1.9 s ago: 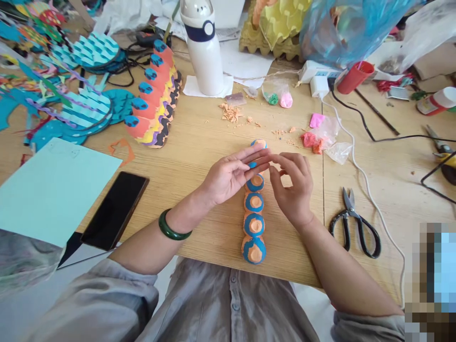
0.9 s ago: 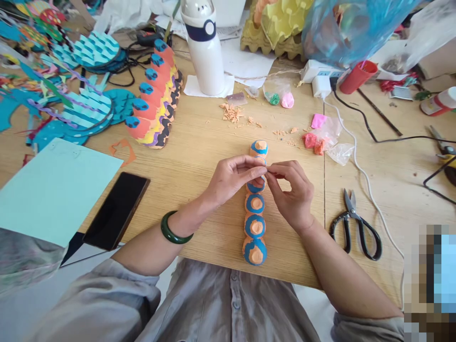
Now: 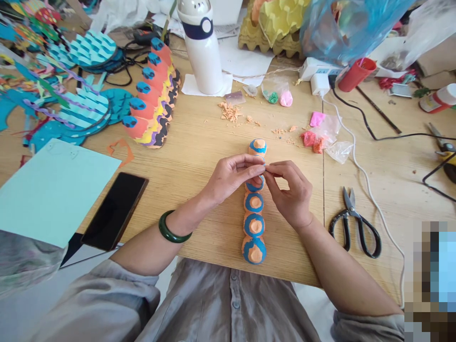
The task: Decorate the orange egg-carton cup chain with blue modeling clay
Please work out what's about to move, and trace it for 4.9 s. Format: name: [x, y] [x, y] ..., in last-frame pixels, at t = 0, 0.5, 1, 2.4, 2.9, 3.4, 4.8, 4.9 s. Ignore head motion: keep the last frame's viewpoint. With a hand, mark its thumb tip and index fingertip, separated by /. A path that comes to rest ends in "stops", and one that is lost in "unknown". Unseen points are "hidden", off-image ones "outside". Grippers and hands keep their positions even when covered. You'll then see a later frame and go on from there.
orange egg-carton cup chain with blue clay: [254, 201] [254, 201] [254, 201] [254, 206] [255, 207] [255, 205] [252, 211] [252, 210]
small lump of blue clay: [264, 166] [261, 168] hidden hidden [239, 168] [237, 166] hidden hidden
left hand: [266, 165]/[262, 167] [266, 166]/[260, 174] [255, 158]/[253, 158] [265, 166]/[260, 163] [267, 168]/[259, 162] [265, 167]/[253, 160] [258, 164]/[260, 164] [258, 164]/[258, 166]
right hand: [265, 172]/[262, 172] [262, 174]/[259, 172] [274, 161]/[275, 163] [269, 168]/[267, 166] [280, 171]/[267, 163] [278, 180]/[257, 165] [259, 181]/[250, 178] [258, 181]/[250, 178]

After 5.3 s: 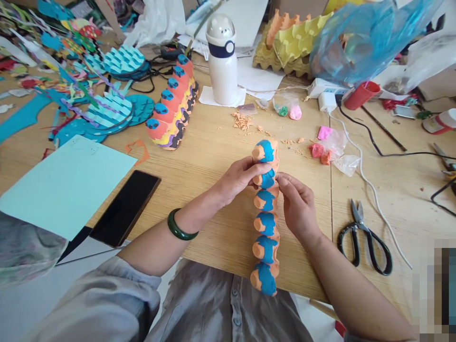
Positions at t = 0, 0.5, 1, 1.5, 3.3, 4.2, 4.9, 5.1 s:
orange egg-carton cup chain with blue clay: [266, 214] [268, 215] [274, 217] [288, 225] [280, 219] [267, 218] [263, 215] [271, 213]
left hand: [274, 166]/[267, 174] [278, 165]/[266, 175] [273, 165]/[270, 173] [286, 183]/[277, 183] unknown
right hand: [276, 179]/[266, 180] [270, 180]/[266, 183] [280, 173]/[272, 183] [280, 177]/[276, 183] [281, 173]/[275, 183] [269, 184]/[262, 185] [267, 189]/[262, 181] [269, 184]/[265, 178]

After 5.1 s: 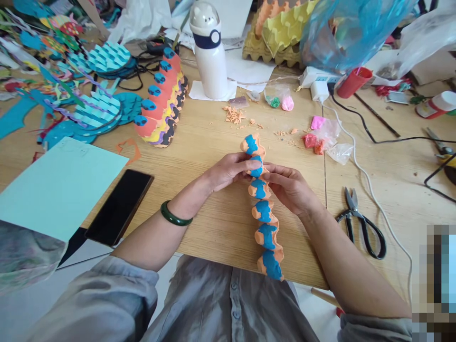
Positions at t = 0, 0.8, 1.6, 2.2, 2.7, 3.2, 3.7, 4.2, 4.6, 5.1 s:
orange egg-carton cup chain with blue clay: [261, 202] [261, 194] [260, 194] [260, 194] [260, 194] [260, 194] [260, 194] [257, 194] [263, 188] [253, 164]
small bit of blue clay: hidden hidden hidden hidden hidden hidden [274, 162] [276, 159] [289, 153] [274, 158]
left hand: [266, 160]/[259, 165] [263, 160]/[254, 163] [239, 144]/[246, 138] [271, 161]/[275, 147] [269, 161]/[268, 159] [268, 164]/[266, 166] [248, 152]/[242, 161] [268, 184]/[259, 176] [271, 158]/[261, 180] [264, 152]/[253, 166]
right hand: [261, 175]/[256, 169] [264, 168]/[260, 165] [271, 165]/[266, 161] [266, 170]/[263, 166] [267, 169]/[264, 167] [267, 169]/[265, 173] [272, 156]/[273, 164] [274, 161]/[275, 161] [285, 158]/[286, 156] [285, 157]/[272, 163]

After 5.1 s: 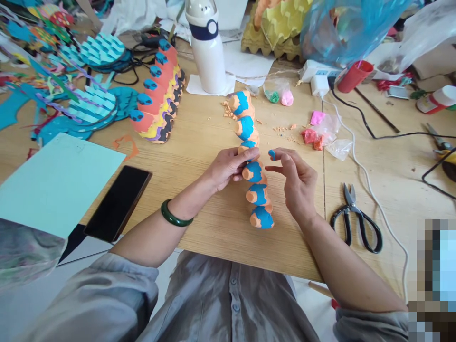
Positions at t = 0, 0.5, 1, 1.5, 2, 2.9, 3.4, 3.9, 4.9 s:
orange egg-carton cup chain with blue clay: [252, 160] [250, 155] [241, 154] [243, 153] [243, 152] [246, 158] [245, 165] stops
small bit of blue clay: [272, 154] [268, 159] [265, 160] [260, 166] [259, 170] hidden hidden hidden hidden
left hand: [263, 148]/[251, 162] [264, 146]/[251, 162] [252, 134]/[242, 154] [254, 134]/[245, 154] [254, 133]/[245, 155] [258, 138]/[246, 160] [256, 143]/[245, 161] [258, 141]/[244, 163] [262, 145]/[247, 165]
right hand: [284, 152]/[271, 158] [273, 156]/[266, 163] [264, 160]/[265, 166] [259, 169]/[260, 170] [252, 173]/[254, 171] [259, 163]/[257, 177] [252, 174]/[254, 179] [252, 183]/[254, 184] [249, 185]/[252, 186]

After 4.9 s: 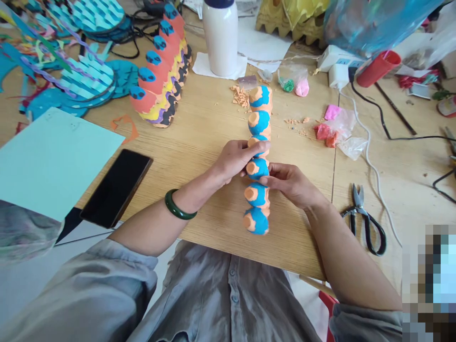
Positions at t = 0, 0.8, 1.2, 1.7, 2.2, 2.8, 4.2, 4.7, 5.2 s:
left hand: [275, 137]/[257, 158] [275, 147]/[259, 162] [274, 150]/[258, 162] [275, 137]/[255, 156] [276, 138]/[258, 158] [274, 142]/[256, 160] [272, 146]/[257, 159] [271, 144]/[253, 156] [259, 134]/[242, 153]
right hand: [259, 179]/[260, 180] [258, 190]/[256, 186] [249, 185]/[251, 184] [261, 171]/[256, 178] [265, 164]/[261, 176] [259, 182]/[258, 180] [257, 178]/[259, 177] [270, 155]/[263, 167] [271, 154]/[267, 160]

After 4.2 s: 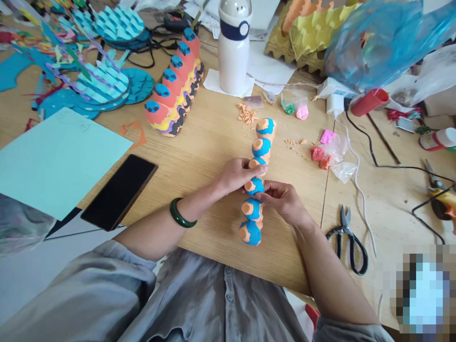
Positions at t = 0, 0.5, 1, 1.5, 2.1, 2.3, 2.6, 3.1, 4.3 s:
orange egg-carton cup chain with blue clay: [257, 179] [255, 173] [253, 170] [249, 173] stops
left hand: [270, 166]/[256, 175] [270, 164]/[252, 172] [260, 154]/[242, 169] [241, 161]/[249, 155] [257, 199]/[255, 199] [258, 204]/[248, 214] [256, 202]/[249, 211] [256, 198]/[248, 212] [235, 173]/[238, 176]
right hand: [255, 196]/[257, 194] [268, 175]/[261, 184] [269, 174]/[265, 177] [278, 175]/[271, 172] [252, 204]/[250, 204] [252, 210]/[251, 207] [252, 210]/[249, 212] [253, 206]/[249, 208] [268, 179]/[265, 178]

